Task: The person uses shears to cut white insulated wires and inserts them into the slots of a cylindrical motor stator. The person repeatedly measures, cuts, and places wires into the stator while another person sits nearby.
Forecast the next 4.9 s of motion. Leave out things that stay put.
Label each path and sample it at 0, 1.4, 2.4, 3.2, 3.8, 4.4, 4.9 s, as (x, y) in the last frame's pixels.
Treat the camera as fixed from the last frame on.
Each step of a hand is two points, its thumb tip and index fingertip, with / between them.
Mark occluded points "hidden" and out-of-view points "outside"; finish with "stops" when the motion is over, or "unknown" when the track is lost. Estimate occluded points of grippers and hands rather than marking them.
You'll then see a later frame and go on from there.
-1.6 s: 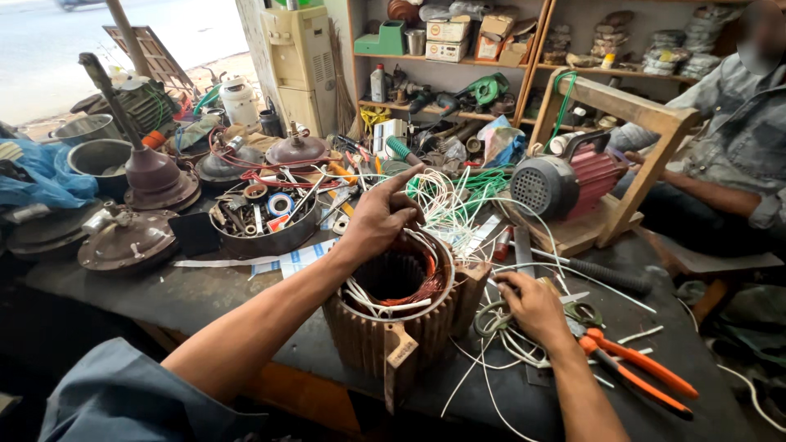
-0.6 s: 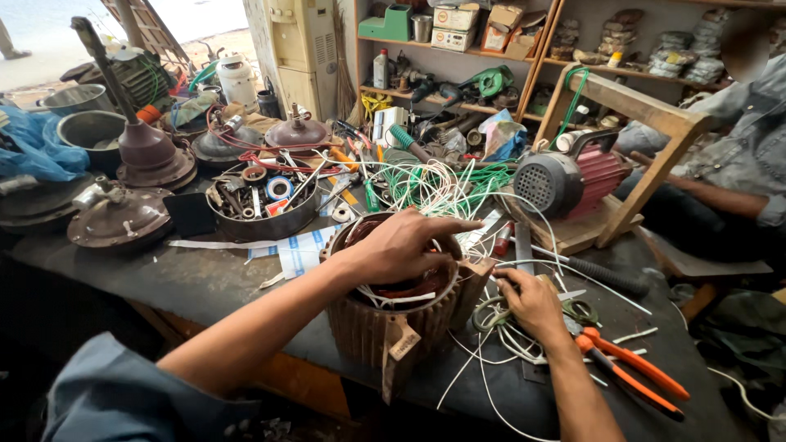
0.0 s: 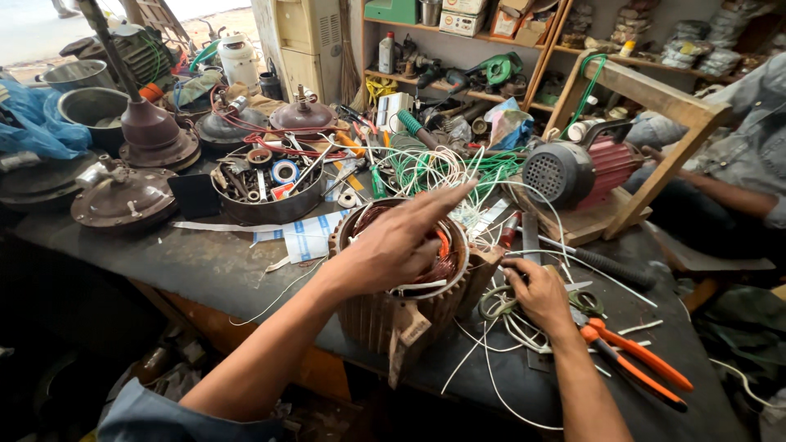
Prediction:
green-handled shears: (575, 298) (591, 349) (600, 340) (607, 376) (623, 395) (629, 425) (623, 433)
long coiled white wire: (506, 322) (506, 322) (523, 327) (530, 321) stops
left hand: (433, 243)/(473, 175) (461, 409)/(462, 347) outside/(462, 425) (436, 430)/(452, 403) (433, 428)/(449, 399) (430, 423)/(448, 395) (436, 423)/(451, 403)
right hand: (506, 270)/(505, 262) (583, 370)/(582, 327) (596, 370)/(579, 301) outside/(616, 362) (651, 438)/(644, 373) outside/(671, 420) outside/(657, 430)

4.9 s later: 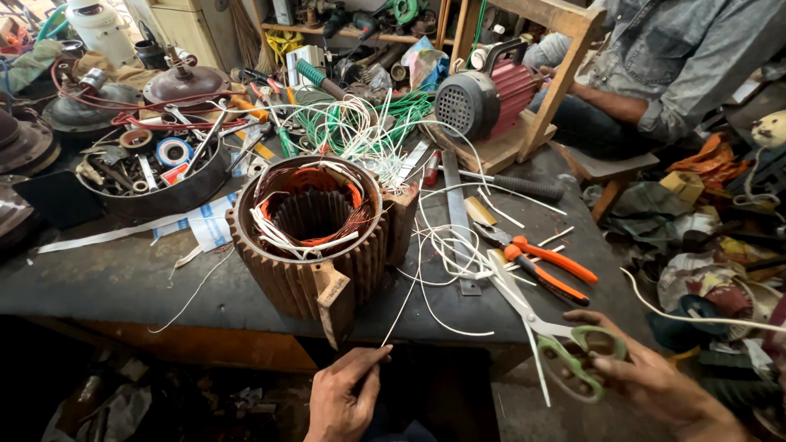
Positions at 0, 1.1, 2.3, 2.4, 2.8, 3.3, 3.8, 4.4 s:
green-handled shears: (544, 330) (494, 405) (432, 385) (434, 381) (443, 382) (443, 382) (458, 386) (455, 270)
long coiled white wire: (450, 253) (450, 254) (437, 259) (436, 258) (434, 260) (433, 262) (396, 246) (396, 246)
short white wire piece: hidden hidden (377, 351) (377, 352) (382, 346) (385, 342) (391, 337) (386, 360)
left hand: (374, 369)/(385, 346) (378, 363)/(389, 338) (395, 344)/(378, 306) (396, 343)/(380, 303) (403, 335)/(384, 296) (404, 337)/(378, 292) (404, 337)/(377, 294) (413, 367)/(379, 289)
right hand: (599, 358)/(569, 320) (528, 439)/(498, 412) (437, 440)/(430, 388) (436, 437)/(432, 385) (450, 437)/(442, 387) (457, 416)/(434, 383) (461, 418)/(451, 382) (475, 293)/(471, 254)

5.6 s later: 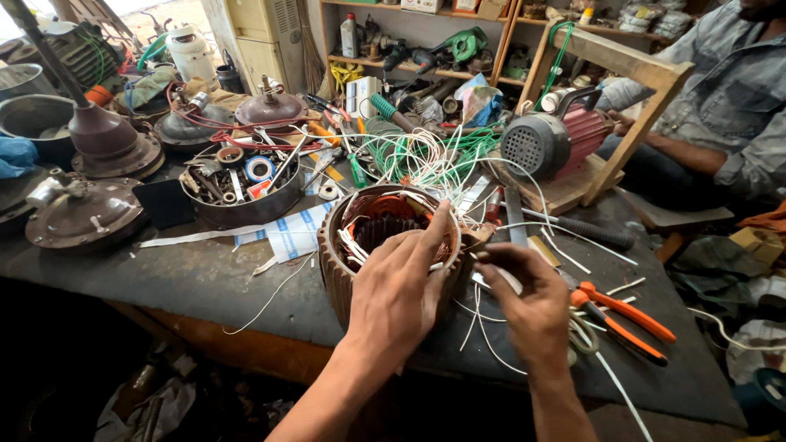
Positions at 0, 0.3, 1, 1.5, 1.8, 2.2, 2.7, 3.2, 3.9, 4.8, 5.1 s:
short white wire piece: (472, 257) (482, 256) (527, 220) (515, 190) (509, 183) (503, 182) (501, 183) (499, 194) (504, 199) (448, 185) (447, 181)
left hand: (445, 270)/(443, 197) (447, 264)/(449, 196) (448, 247)/(457, 186) (446, 247)/(451, 183) (444, 247)/(449, 182) (444, 247)/(450, 183) (444, 248)/(449, 183) (443, 248)/(448, 184) (444, 251)/(447, 188) (427, 246)/(418, 182) (423, 245)/(411, 174)
right hand: (485, 271)/(488, 250) (456, 249)/(454, 239) (513, 226)/(527, 208) (494, 203)/(512, 172) (487, 196)/(505, 168) (485, 197)/(501, 168) (482, 204)/(494, 175) (473, 224)/(484, 188) (476, 230)/(478, 210) (437, 213)/(437, 193) (436, 212)/(436, 191)

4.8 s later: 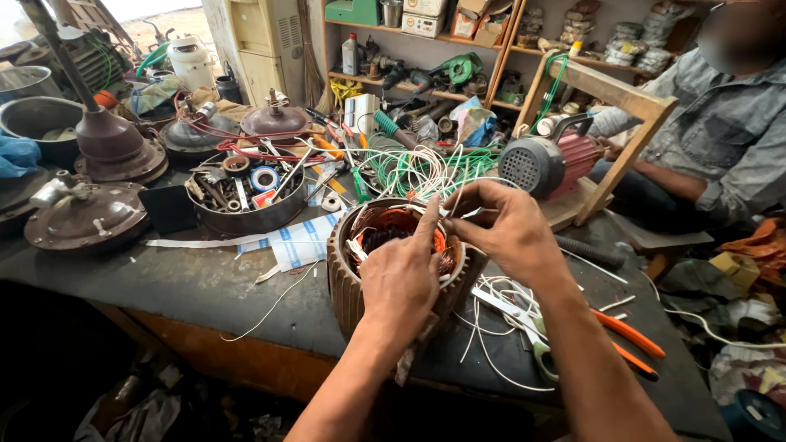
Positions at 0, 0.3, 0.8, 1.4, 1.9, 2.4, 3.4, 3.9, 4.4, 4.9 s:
short white wire piece: (459, 200) (459, 197) (464, 200) (482, 198) (504, 211) (468, 226) hidden hidden hidden hidden
right hand: (448, 226)/(448, 207) (447, 225)/(447, 205) (456, 235)/(451, 214) (459, 235)/(467, 210) (469, 231)/(473, 223) (473, 232)/(462, 218) (483, 240)/(477, 234) (481, 240)/(472, 237) (474, 252)/(465, 245) (462, 260)/(457, 248)

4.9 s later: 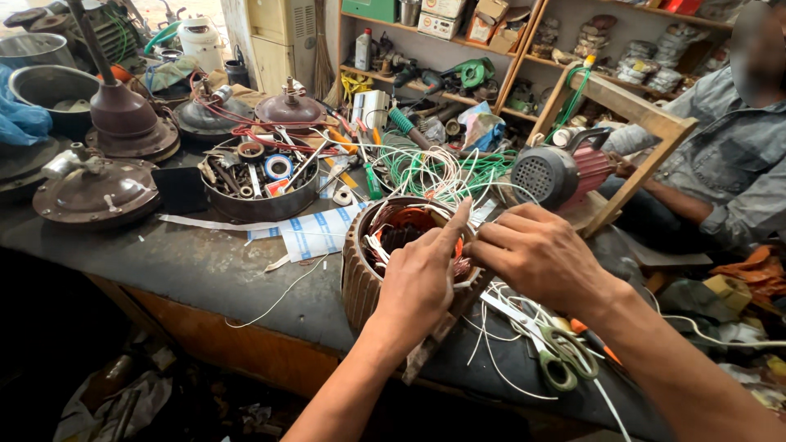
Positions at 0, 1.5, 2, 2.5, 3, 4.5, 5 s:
cylindrical motor stator: (413, 270) (407, 279) (407, 278) (405, 278) (405, 278) (397, 268) (396, 259)
left hand: (451, 261)/(465, 199) (434, 265)/(455, 200) (431, 269)/(449, 198) (428, 267)/(441, 194) (428, 267)/(439, 193) (412, 271)/(419, 203) (418, 263)/(420, 195)
right hand: (486, 264)/(481, 252) (473, 269)/(453, 263) (479, 264)/(458, 255) (473, 262)/(468, 259) (471, 262)/(464, 258) (448, 250)/(446, 243) (450, 252)/(446, 242)

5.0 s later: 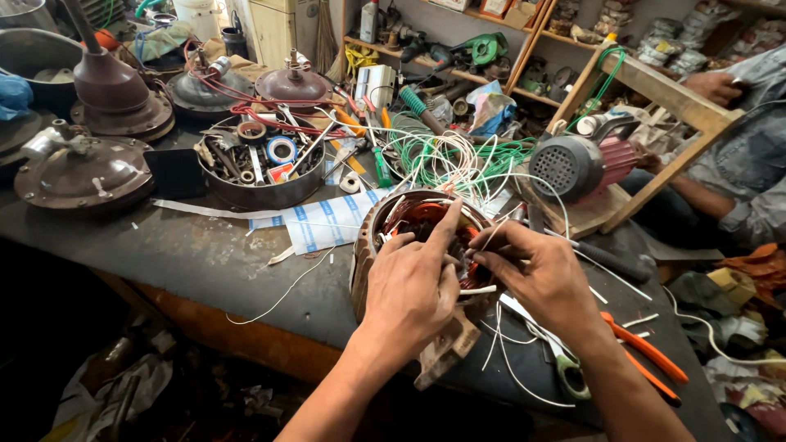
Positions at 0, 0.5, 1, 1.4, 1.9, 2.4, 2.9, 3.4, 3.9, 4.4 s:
short white wire piece: (494, 233) (493, 229) (487, 233) (493, 237) (492, 240) (484, 241) (497, 223) (524, 214) (557, 222) (535, 213)
left hand: (448, 272)/(454, 198) (457, 279)/(464, 199) (457, 285)/(463, 203) (460, 286)/(462, 203) (459, 283)/(457, 199) (462, 282)/(458, 199) (462, 284)/(458, 202) (462, 284)/(459, 202) (464, 244)/(472, 172) (489, 222)/(494, 202)
right hand: (481, 259)/(476, 247) (480, 255)/(478, 242) (477, 262)/(478, 255) (478, 265)/(473, 257) (479, 260)/(469, 255) (474, 266)/(468, 254) (473, 269)/(474, 257) (503, 238)/(499, 226) (527, 228)/(523, 208) (506, 217)/(500, 210)

